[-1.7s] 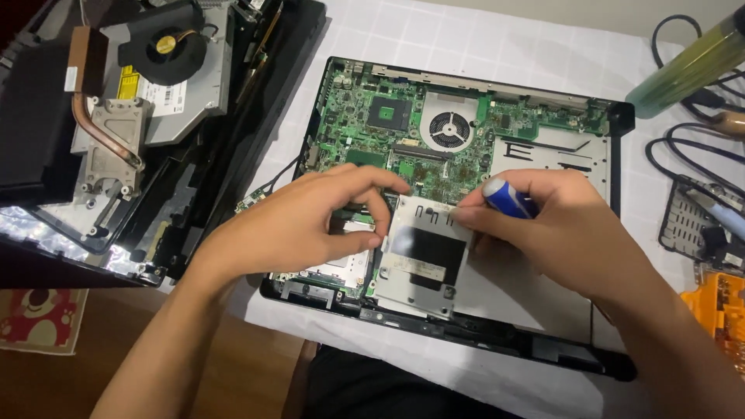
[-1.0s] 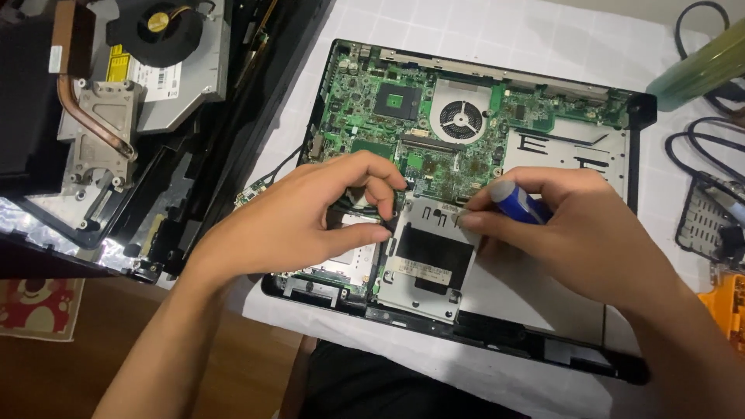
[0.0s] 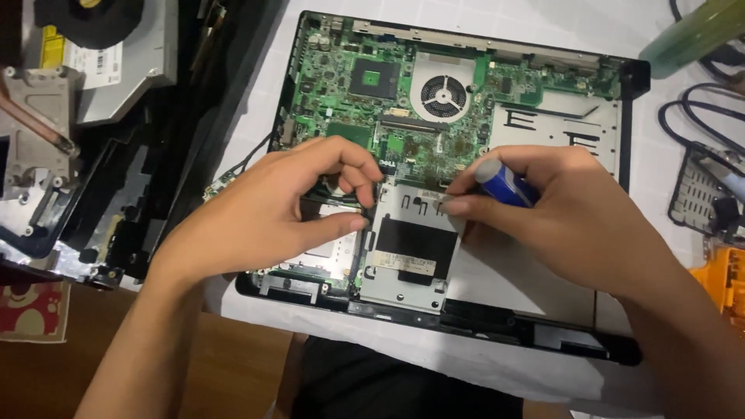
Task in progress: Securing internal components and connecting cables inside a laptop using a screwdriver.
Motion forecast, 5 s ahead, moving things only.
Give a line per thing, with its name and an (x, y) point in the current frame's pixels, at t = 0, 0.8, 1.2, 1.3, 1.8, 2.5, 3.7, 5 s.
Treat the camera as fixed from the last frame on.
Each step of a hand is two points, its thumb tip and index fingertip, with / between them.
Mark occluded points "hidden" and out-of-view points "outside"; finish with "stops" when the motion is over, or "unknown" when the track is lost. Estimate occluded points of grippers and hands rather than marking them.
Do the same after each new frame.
blue and grey screwdriver: (510, 189) (504, 195) (490, 208) (487, 210) (484, 210) (479, 211) (503, 301) outside
metal drive caddy with black patch: (411, 247) (411, 249) (408, 246) (406, 247) (406, 245) (403, 249) (403, 254) (358, 232)
left hand: (361, 225)/(378, 186) (362, 224)/(385, 190) (364, 217)/(389, 187) (362, 208)/(386, 184) (354, 205)/(376, 182) (397, 316)/(422, 214) (398, 328)/(431, 216) (425, 245)/(427, 148)
right hand: (451, 203)/(453, 214) (447, 205)/(445, 212) (431, 248)/(436, 201) (430, 249)/(434, 199) (429, 246)/(431, 197) (426, 243)/(423, 196) (462, 330)/(446, 323) outside

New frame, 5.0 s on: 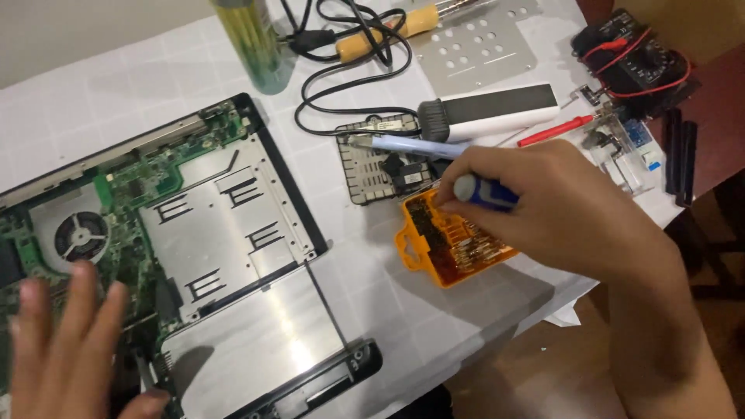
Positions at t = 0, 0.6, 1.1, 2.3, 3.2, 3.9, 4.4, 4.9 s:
blue and grey screwdriver: (491, 196) (468, 202) (575, 236) (439, 213) (459, 211) (457, 220) (452, 218) (441, 200)
left hand: (172, 390)/(119, 291) (187, 383)/(136, 291) (191, 383)/(135, 287) (105, 381)/(50, 318) (116, 375)/(70, 297) (122, 368)/(81, 294) (119, 370)/(80, 295) (48, 415)/(30, 364)
right hand: (458, 207)/(446, 200) (459, 211)/(455, 214) (457, 243)/(429, 230) (449, 214)/(452, 203) (448, 222)/(443, 210) (475, 233)/(461, 211) (462, 232)/(457, 203) (403, 220)/(394, 211)

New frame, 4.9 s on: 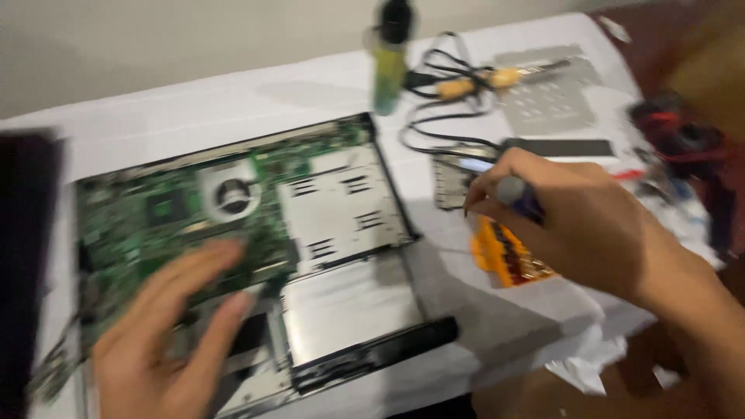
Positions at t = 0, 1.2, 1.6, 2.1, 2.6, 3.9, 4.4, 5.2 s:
blue and grey screwdriver: (526, 203) (285, 276) (234, 307) (216, 322) (218, 332) (209, 345) (182, 360) (140, 378)
tiny screw: hidden (168, 394) (187, 390) (191, 388) (179, 397) (185, 393) (184, 393) hidden
left hand: (244, 295)/(240, 257) (162, 397)/(164, 394) (186, 397)/(167, 390) (192, 397)/(170, 385) (187, 402)/(161, 398) (181, 396)/(175, 396) (183, 398)/(184, 384) (179, 401)/(180, 392)
right hand: (492, 214)/(484, 207) (264, 248)/(289, 240) (225, 278)/(232, 255) (213, 305)/(223, 277) (216, 318)/(225, 284) (202, 336)/(205, 307) (169, 356)/(172, 321) (107, 414)/(115, 353)

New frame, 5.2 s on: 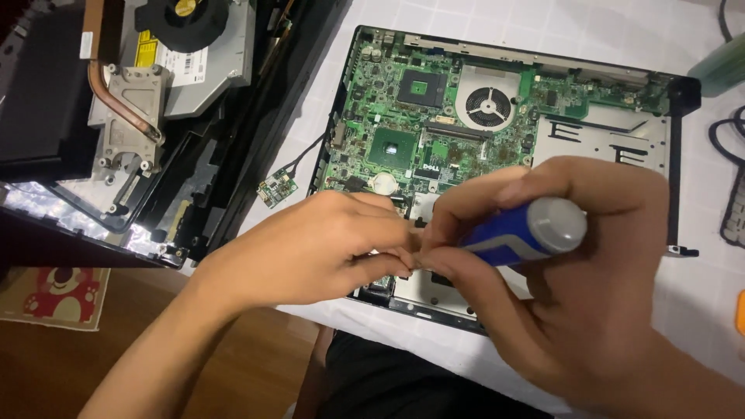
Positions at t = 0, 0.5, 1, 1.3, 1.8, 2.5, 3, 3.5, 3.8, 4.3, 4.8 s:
blue and grey screwdriver: (503, 239) (436, 239) (400, 224) (412, 237) (415, 228) (409, 250) (417, 260) hidden hidden hidden hidden
left hand: (407, 273)/(407, 265) (342, 163)/(391, 133) (407, 220)/(444, 180) (457, 288)/(482, 229) (413, 208)/(465, 198) (434, 235)/(479, 231) (456, 307)/(478, 262) (433, 270)/(442, 278) (456, 283)/(472, 246) (436, 265)/(462, 250) (448, 276)/(454, 231)
right hand: (433, 251)/(504, 200) (379, 276)/(415, 205) (378, 273)/(374, 226) (386, 283)/(370, 243) (396, 266)/(393, 214) (392, 282)/(388, 211) (407, 280)/(400, 259) (390, 290)/(394, 258) (405, 265)/(407, 238) (400, 282)/(411, 198) (400, 271)/(452, 255)

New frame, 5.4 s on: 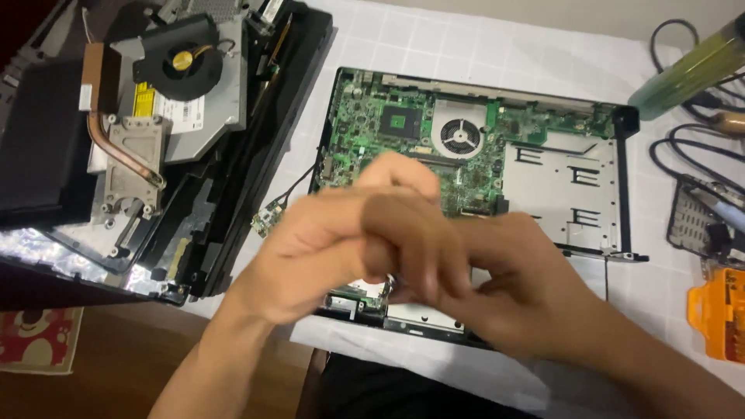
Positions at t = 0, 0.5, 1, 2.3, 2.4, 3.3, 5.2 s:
blue and grey screwdriver: hidden hidden (484, 240) (584, 202) (587, 203) (621, 212) (653, 210)
left hand: (397, 252)/(423, 291) (410, 316)/(418, 313) (377, 276)/(414, 214) (445, 327)/(457, 235) (444, 322)/(457, 232) (442, 290)/(445, 225) (225, 232)/(216, 205)
right hand: (400, 299)/(393, 296) (374, 302)/(415, 303) (446, 279)/(446, 245) (571, 209)/(562, 168) (576, 209)/(565, 168) (638, 160)/(620, 181) (692, 159)/(652, 171)

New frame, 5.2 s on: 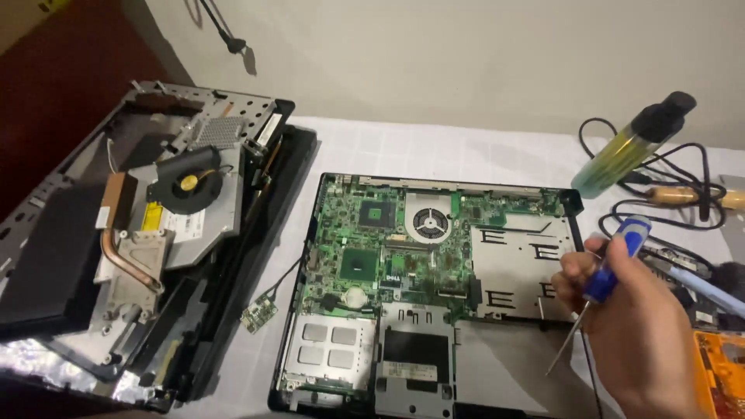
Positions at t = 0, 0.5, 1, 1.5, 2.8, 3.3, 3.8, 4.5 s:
blue and grey screwdriver: (601, 284) (602, 285) (650, 295) outside outside (719, 356) (678, 360) (720, 362)
left hand: (213, 327)/(206, 301) (162, 369)/(152, 341) unknown
right hand: (619, 238)/(592, 249) (615, 239)/(589, 246) (669, 254)/(653, 260) outside outside outside/(738, 362) outside/(713, 370) outside/(736, 360)

